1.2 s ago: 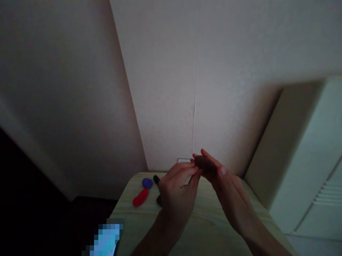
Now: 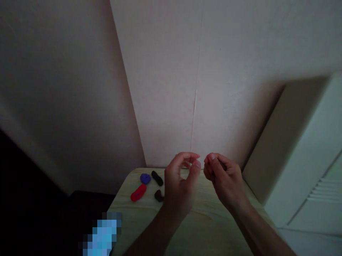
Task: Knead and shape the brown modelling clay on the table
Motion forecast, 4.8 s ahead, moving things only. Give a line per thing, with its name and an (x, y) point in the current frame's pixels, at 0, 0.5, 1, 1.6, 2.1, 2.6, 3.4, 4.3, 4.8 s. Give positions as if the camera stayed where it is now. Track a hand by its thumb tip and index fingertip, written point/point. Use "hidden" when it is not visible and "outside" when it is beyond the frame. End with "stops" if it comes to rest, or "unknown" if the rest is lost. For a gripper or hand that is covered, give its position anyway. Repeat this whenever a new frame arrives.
large piece of brown modelling clay: (219, 166) (206, 182) (191, 176) (173, 169) (188, 164) (200, 157) (197, 171) (199, 189) (211, 191)
left hand: (198, 160)/(200, 158) (200, 160)/(213, 167) (180, 140)/(194, 152) (172, 143)/(174, 176) (168, 145)/(191, 156) (208, 161)/(203, 153) (194, 152)/(190, 157) (185, 159)/(203, 153) (200, 171)/(213, 154)
right hand: (210, 154)/(207, 166) (203, 161)/(211, 186) (178, 192)/(181, 149) (224, 156)/(203, 150) (196, 167)/(195, 151) (204, 158)/(205, 155) (186, 180)/(182, 161) (205, 169)/(200, 145) (221, 172)/(209, 137)

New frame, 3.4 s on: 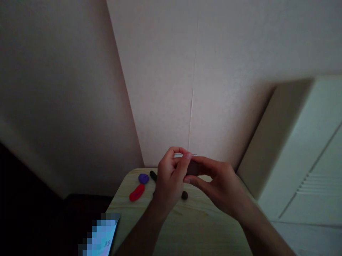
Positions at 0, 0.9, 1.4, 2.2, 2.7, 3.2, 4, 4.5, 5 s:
large piece of brown modelling clay: (194, 169) (196, 186) (207, 187) (211, 181) (197, 195) (184, 189) (212, 183) (178, 188) (200, 182)
left hand: (191, 151)/(188, 156) (183, 158)/(200, 152) (197, 168)/(210, 152) (205, 174)/(212, 156) unknown
right hand: (184, 178)/(180, 159) (202, 167)/(197, 144) (217, 169)/(205, 136) (227, 166)/(205, 132) (213, 177)/(191, 139) (192, 188)/(183, 151) (225, 151)/(206, 134) unknown

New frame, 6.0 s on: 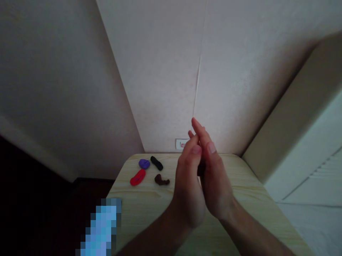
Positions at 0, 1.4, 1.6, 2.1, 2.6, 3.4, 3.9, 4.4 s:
large piece of brown modelling clay: (201, 169) (199, 171) hidden hidden hidden (183, 170) (201, 171) (225, 165)
right hand: (207, 143)/(195, 122) (202, 153)/(195, 126) (221, 138)/(212, 115) (220, 135)/(210, 116) (209, 140)/(203, 121) (185, 176)/(181, 132) (207, 149)/(199, 127) (240, 122)/(219, 111)

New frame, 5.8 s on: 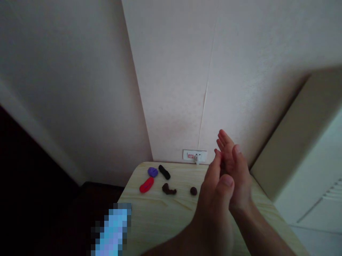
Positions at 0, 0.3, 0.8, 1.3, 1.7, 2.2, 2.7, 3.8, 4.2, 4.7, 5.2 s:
large piece of brown modelling clay: (223, 169) (232, 175) (210, 155) (208, 154) (213, 155) (206, 154) (207, 156) (211, 157) (210, 157) (208, 159) (208, 160)
left hand: (230, 174)/(221, 150) (242, 179)/(244, 160) (222, 156)/(225, 152) (215, 157)/(211, 147) (211, 150)/(213, 147) (211, 151)/(213, 149) (210, 152)/(211, 156) (212, 153)/(212, 153) (209, 154)/(210, 153) (212, 156)/(211, 155) (206, 154)/(208, 156)
right hand: (239, 143)/(222, 130) (257, 136)/(237, 128) (215, 154)/(207, 147) (218, 146)/(217, 142) (222, 143)/(218, 150) (215, 148)/(211, 153) (210, 162)/(209, 151) (218, 153)/(212, 153) (216, 155)/(209, 153) (215, 157)/(210, 157) (216, 156)/(209, 157)

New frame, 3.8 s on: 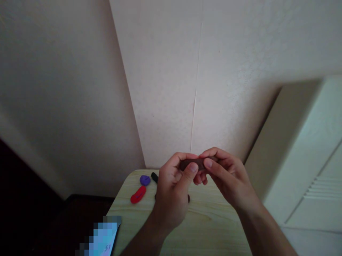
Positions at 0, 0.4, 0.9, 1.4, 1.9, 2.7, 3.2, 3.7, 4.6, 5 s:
large piece of brown modelling clay: (198, 164) (197, 164) (195, 166) (196, 167) (195, 166) (197, 161) (195, 157) (194, 163) (199, 170) (196, 179)
left hand: (199, 161)/(199, 160) (196, 161)/(197, 160) (200, 164)/(199, 162) (193, 162)/(196, 163) (193, 160)/(198, 161) (188, 152)/(191, 157) (196, 158)/(195, 153) (202, 164)/(204, 159) (197, 159)/(203, 176) (194, 156)/(198, 190)
right hand: (204, 160)/(200, 161) (202, 163)/(197, 161) (202, 164)/(197, 164) (202, 164)/(196, 165) (198, 166)/(196, 164) (200, 168)/(199, 153) (201, 158)/(203, 145) (197, 163)/(199, 157) (199, 166)/(193, 159) (195, 175)/(192, 168)

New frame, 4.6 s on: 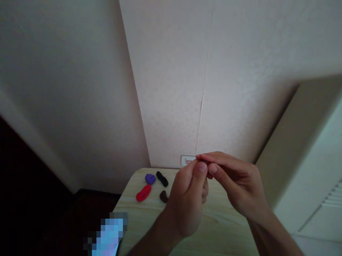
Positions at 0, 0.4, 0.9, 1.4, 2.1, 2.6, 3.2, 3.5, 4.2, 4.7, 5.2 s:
large piece of brown modelling clay: (208, 171) (206, 180) (206, 176) (202, 175) (192, 172) (192, 175) (204, 164) (207, 163) (209, 159) (208, 156) (200, 159)
left hand: (206, 159)/(212, 177) (203, 156)/(207, 191) (205, 160)/(198, 193) (203, 157)/(205, 175) (189, 153)/(199, 172) (188, 152)/(199, 177) (211, 161)/(215, 166) (212, 165)/(219, 167) (218, 167)/(218, 155) (214, 163)/(213, 155) (208, 161)/(209, 152)
right hand: (208, 166)/(201, 158) (204, 176)/(201, 169) (201, 183)/(202, 172) (200, 180)/(197, 173) (202, 171)/(197, 164) (195, 180)/(188, 163) (211, 159)/(212, 150) (213, 154)/(213, 149) (217, 154)/(216, 144) (214, 157)/(212, 148) (212, 161)/(207, 154)

